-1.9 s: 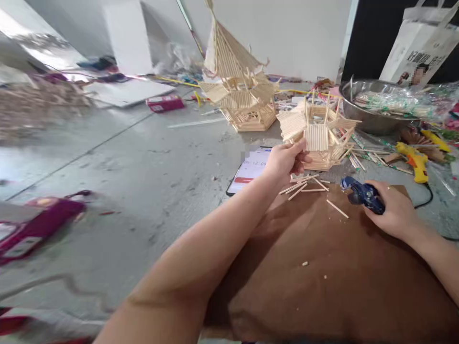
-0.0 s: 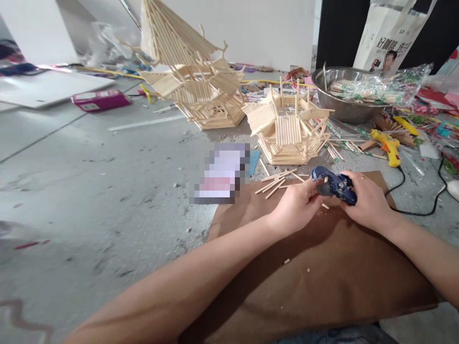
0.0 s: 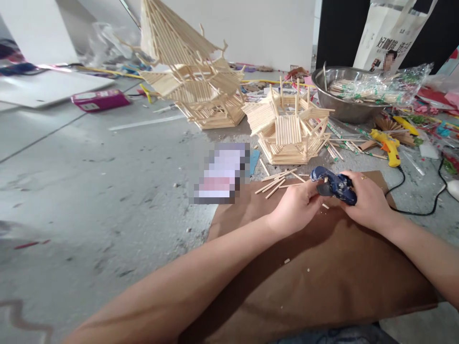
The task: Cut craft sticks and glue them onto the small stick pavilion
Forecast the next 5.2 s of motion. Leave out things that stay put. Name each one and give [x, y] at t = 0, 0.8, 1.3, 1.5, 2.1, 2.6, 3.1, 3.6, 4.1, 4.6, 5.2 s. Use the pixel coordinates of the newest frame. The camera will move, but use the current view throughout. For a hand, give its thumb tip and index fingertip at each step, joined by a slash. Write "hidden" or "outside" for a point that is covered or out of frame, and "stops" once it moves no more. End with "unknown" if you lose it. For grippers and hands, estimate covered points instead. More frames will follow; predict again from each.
blue cutting pliers: [342, 187] [341, 190] [340, 191] [340, 190] [343, 184] [340, 188] [340, 189] [347, 178] [340, 186] stops
thin wooden craft stick: [319, 183] [318, 189] [316, 197] [316, 197] [314, 179] [314, 183] [315, 195] [322, 185] [313, 180] [313, 182] [314, 193]
left hand: [319, 197]/[327, 199] [318, 199]/[324, 205] [318, 201]/[324, 210] [321, 200]/[322, 214] [324, 193]/[323, 203] [317, 199]/[323, 210] [321, 199]/[323, 214] [328, 193]/[326, 204] [326, 195]/[325, 205] [324, 197]/[326, 207] [319, 198]/[322, 209]
right hand: [344, 197]/[339, 176] [342, 198]/[337, 180] [338, 199]/[341, 184] [337, 199]/[341, 186] [345, 193]/[344, 175] [344, 198]/[340, 179] [341, 199]/[341, 185] [345, 188]/[347, 176] [343, 197]/[340, 179] [343, 197]/[340, 179] [342, 199]/[339, 184]

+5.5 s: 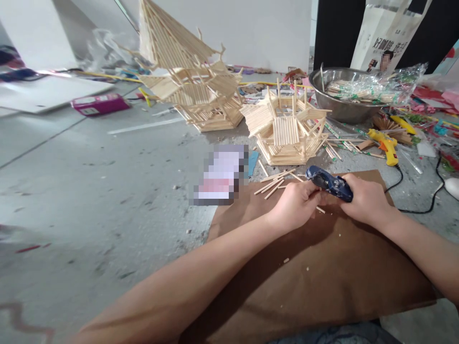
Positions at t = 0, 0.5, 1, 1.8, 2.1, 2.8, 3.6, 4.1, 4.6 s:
blue cutting pliers: [338, 186] [360, 164] [357, 152] [333, 182] [334, 183] [333, 183] [334, 186] [333, 183] [333, 181]
thin wooden craft stick: [313, 192] [319, 184] [311, 178] [307, 179] [306, 179] [306, 180] [308, 191] [310, 187] [311, 185]
left hand: [321, 194]/[323, 206] [317, 191]/[311, 205] [315, 185]/[316, 192] [313, 191]/[317, 199] [313, 193]/[317, 199] [313, 194]/[317, 200] [313, 194]/[317, 205] [315, 193]/[319, 202] [320, 190]/[320, 199]
right hand: [339, 196]/[338, 182] [371, 158]/[361, 144] [358, 163]/[356, 139] [329, 193]/[329, 169] [332, 193]/[330, 172] [335, 195]/[330, 173] [335, 194]/[334, 181] [337, 192]/[337, 182] [337, 191]/[338, 181]

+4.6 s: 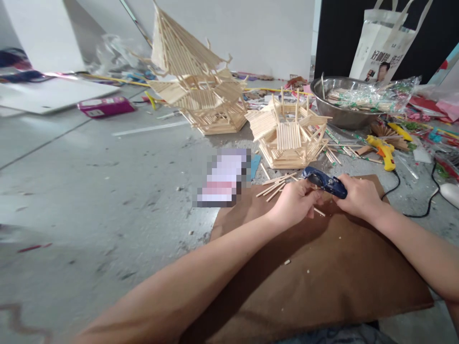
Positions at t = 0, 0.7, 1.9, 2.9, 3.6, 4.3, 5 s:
yellow hot glue gun: [383, 150] [383, 150] [383, 150] [383, 150] [383, 150] [383, 150] [392, 130]
thin wooden craft stick: [312, 188] [315, 182] [273, 141] [274, 136] [272, 136] [270, 138] [278, 143]
left hand: [321, 193]/[320, 202] [321, 189]/[320, 196] [282, 143]/[275, 157] [284, 141]/[277, 158] [280, 148]/[278, 156] [278, 148]/[277, 154] [276, 150]/[277, 157]
right hand: [337, 194]/[338, 185] [337, 187]/[341, 183] [333, 187]/[335, 170] [291, 154]/[275, 138] [291, 155]/[274, 138] [382, 133]/[384, 136] [392, 147]/[394, 141]

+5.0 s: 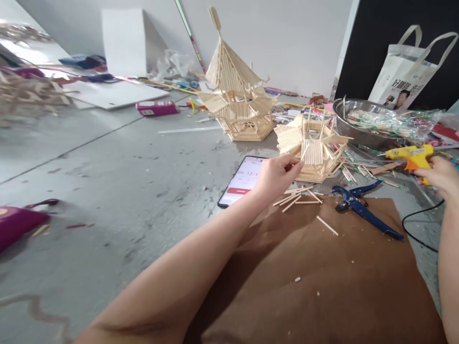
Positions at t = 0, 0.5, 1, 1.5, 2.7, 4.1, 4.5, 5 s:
yellow hot glue gun: [414, 157] [414, 146] [382, 165] [377, 169] [382, 167] [341, 148] [325, 147] [321, 146]
thin wooden craft stick: [303, 158] [314, 164] [317, 167] [319, 166] [319, 167] [293, 151] stops
left hand: [300, 164]/[299, 170] [308, 172]/[306, 179] [309, 175]/[307, 181] [309, 175]/[308, 181] [309, 176]/[307, 181] [288, 160]/[283, 172] stops
right hand: [411, 172]/[414, 166] [398, 161]/[395, 165] [366, 182]/[362, 173] [363, 183]/[360, 179] [365, 181]/[364, 173] [335, 160]/[337, 157] [323, 158]/[328, 155] [318, 159]/[326, 153]

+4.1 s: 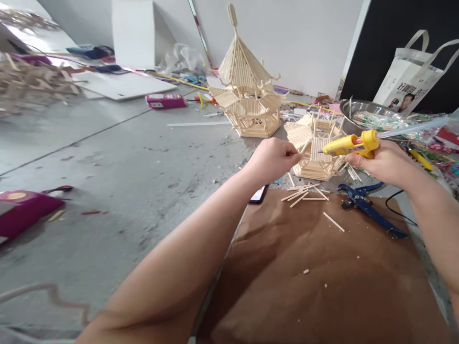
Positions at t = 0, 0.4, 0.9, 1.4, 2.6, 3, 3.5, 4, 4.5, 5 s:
yellow hot glue gun: [356, 145] [343, 143] [339, 143] [338, 143] [387, 156] [382, 157] [373, 159] stops
left hand: [299, 156]/[293, 168] [298, 155]/[293, 167] [297, 154]/[292, 167] [297, 154]/[293, 165] [310, 160]/[307, 169] stops
right hand: [345, 158]/[346, 155] [334, 156]/[337, 153] [329, 156]/[335, 151] [329, 155]/[331, 150] [372, 167]/[379, 178] [368, 167]/[375, 176] [360, 169]/[366, 176] stops

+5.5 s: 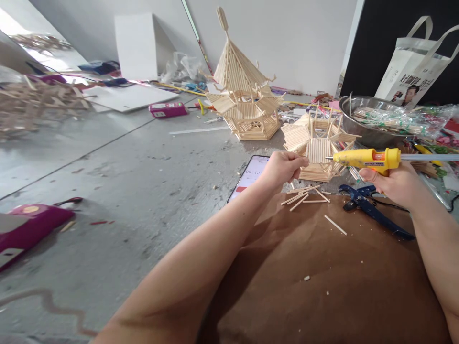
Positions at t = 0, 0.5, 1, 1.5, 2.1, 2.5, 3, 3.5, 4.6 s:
yellow hot glue gun: [371, 160] [354, 148] [342, 147] stops
left hand: [307, 161]/[307, 168] [307, 160]/[306, 167] [309, 161]/[307, 168] [308, 159]/[308, 167] [309, 163]/[310, 166] [310, 166]/[308, 172] [309, 165]/[308, 171] [308, 164]/[305, 173] [307, 164]/[304, 152]
right hand: [358, 171]/[364, 178] [343, 161]/[346, 157] [330, 158]/[334, 155] [329, 159]/[333, 155] [328, 159]/[333, 157] [328, 160]/[333, 157] [332, 156]/[334, 151] stops

